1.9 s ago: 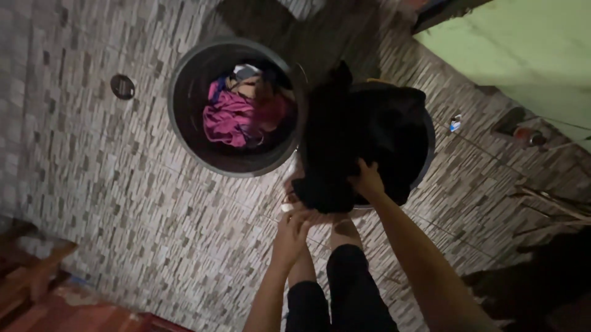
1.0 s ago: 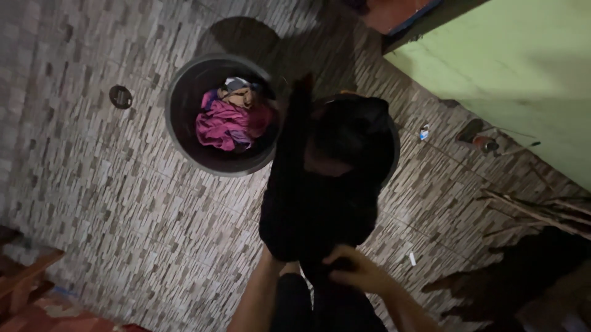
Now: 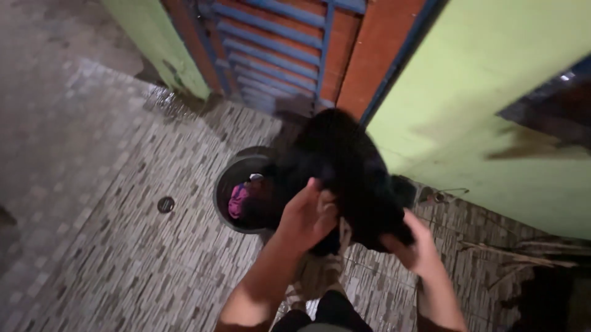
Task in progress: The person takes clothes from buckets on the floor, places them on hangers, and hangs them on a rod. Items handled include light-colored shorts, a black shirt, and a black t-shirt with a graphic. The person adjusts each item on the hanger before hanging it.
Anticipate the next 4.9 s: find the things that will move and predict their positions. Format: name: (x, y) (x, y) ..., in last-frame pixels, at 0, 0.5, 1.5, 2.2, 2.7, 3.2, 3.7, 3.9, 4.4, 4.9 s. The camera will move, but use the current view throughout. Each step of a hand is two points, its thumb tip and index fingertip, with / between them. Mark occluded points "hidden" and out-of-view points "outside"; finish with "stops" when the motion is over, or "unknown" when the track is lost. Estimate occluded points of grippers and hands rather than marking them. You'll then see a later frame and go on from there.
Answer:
black trousers: (337, 180) (417, 236) outside outside outside outside outside outside outside outside
left hand: (310, 187)/(318, 192) (329, 280)/(345, 197) outside (439, 300)/(410, 302) outside outside outside outside outside outside
right hand: (374, 241)/(381, 214) (517, 259)/(496, 248) outside outside outside outside outside outside outside outside

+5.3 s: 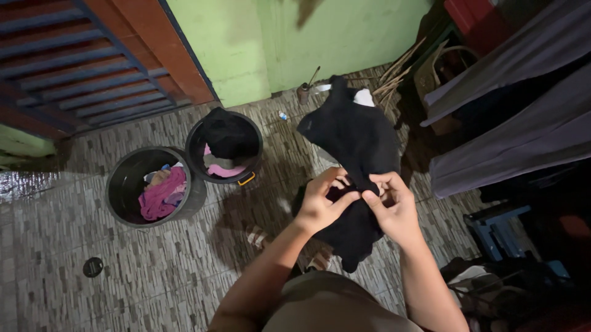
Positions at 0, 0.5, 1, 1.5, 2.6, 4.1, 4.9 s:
black trousers: (356, 166) (346, 166) (337, 164) (346, 166) (343, 203) (311, 169) (293, 198)
left hand: (357, 193)/(349, 177) (361, 196)/(351, 182) (362, 197)/(359, 188) (349, 183)/(347, 189) (329, 153)/(328, 163) (364, 216)/(333, 212) (239, 213)/(209, 195)
right hand: (365, 191)/(369, 178) (369, 191)/(370, 179) (373, 189)/(369, 180) (367, 190)/(368, 177) (357, 242)/(358, 240) (323, 242)/(317, 236) (337, 170)/(334, 160)

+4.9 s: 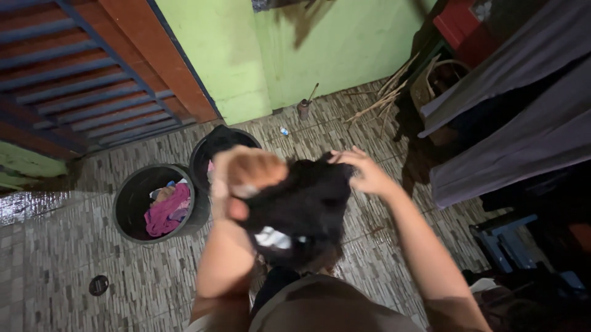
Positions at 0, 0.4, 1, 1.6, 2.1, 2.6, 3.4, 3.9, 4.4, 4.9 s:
black trousers: (300, 207) (283, 183) (344, 195) (336, 213) (368, 201) (376, 178) (309, 148) (340, 95) (380, 107) (342, 78)
left hand: (249, 221)/(222, 204) (166, 134)/(176, 149) (342, 216)/(310, 207) (374, 169)/(352, 91) (358, 147)/(354, 119) (376, 157)/(396, 141) (276, 105)/(291, 102) (299, 44)/(294, 7) (387, 69)/(371, 93) (401, 95)/(388, 83)
right hand: (342, 180)/(338, 170) (390, 160)/(397, 153) (368, 196)/(374, 167) (343, 128)/(346, 143) (407, 204)/(402, 158) (302, 228)/(332, 213) (344, 172)/(357, 155) (391, 126)/(391, 124) (404, 95)/(400, 97) (407, 104)/(403, 94)

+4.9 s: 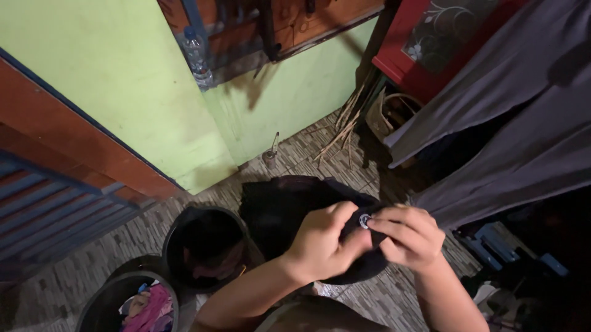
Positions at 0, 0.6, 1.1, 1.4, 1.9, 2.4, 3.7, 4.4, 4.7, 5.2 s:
black trousers: (300, 217) (317, 218) (357, 227) (349, 210) (338, 179) (296, 172) (267, 121) (280, 124) (275, 122) (275, 119)
left hand: (374, 248)/(354, 221) (369, 236)/(357, 219) (319, 247)/(299, 226) (283, 230)/(261, 221) (213, 180)/(198, 178) (298, 165)/(298, 148) (258, 118)/(265, 113) (274, 113)/(274, 114) (268, 113)/(271, 113) (269, 112)/(269, 115)
right hand: (379, 230)/(372, 221) (361, 216)/(359, 212) (402, 223)/(443, 223) (423, 223)/(450, 206) (458, 161)/(476, 154) (318, 168)/(308, 158) outside outside outside outside

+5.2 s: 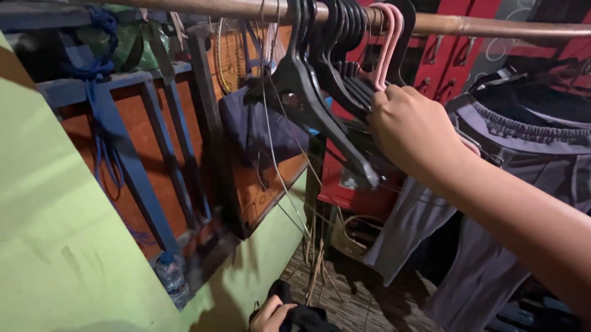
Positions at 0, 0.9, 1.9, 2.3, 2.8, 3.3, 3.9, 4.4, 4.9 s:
black trousers: (303, 315) outside outside outside outside outside outside outside outside
black plastic hanger: (399, 81) (507, 213) outside outside outside outside outside outside outside
left hand: (294, 310)/(295, 313) outside/(314, 318) outside outside outside outside outside outside outside
right hand: (377, 114)/(386, 99) outside outside outside outside outside outside outside outside

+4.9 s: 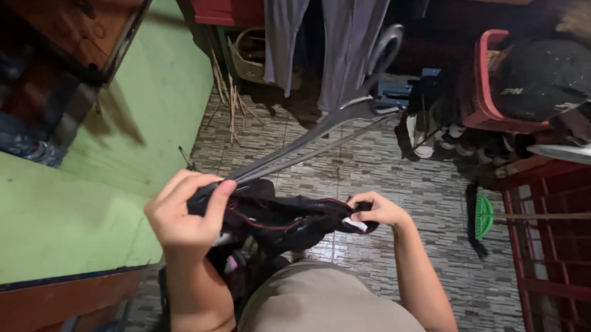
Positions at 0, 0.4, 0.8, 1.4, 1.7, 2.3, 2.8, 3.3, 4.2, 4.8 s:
black trousers: (282, 226) (277, 233) (301, 245) (302, 267) (294, 259) (304, 248) (330, 129) outside outside outside
black plastic hanger: (337, 120) (287, 141) (292, 175) (286, 213) (303, 203) (316, 180) outside outside outside outside
left hand: (232, 179)/(226, 184) (169, 216)/(165, 214) (177, 240)/(175, 239) (174, 233)/(168, 229) (178, 220)/(173, 219) (183, 207)/(175, 207) (203, 44)/(199, 49) outside outside outside
right hand: (350, 221)/(350, 215) (411, 212)/(402, 207) (446, 181)/(457, 178) (480, 232)/(463, 222) (445, 222)/(436, 213) (467, 189)/(464, 185) (472, 65)/(473, 45) outside outside outside

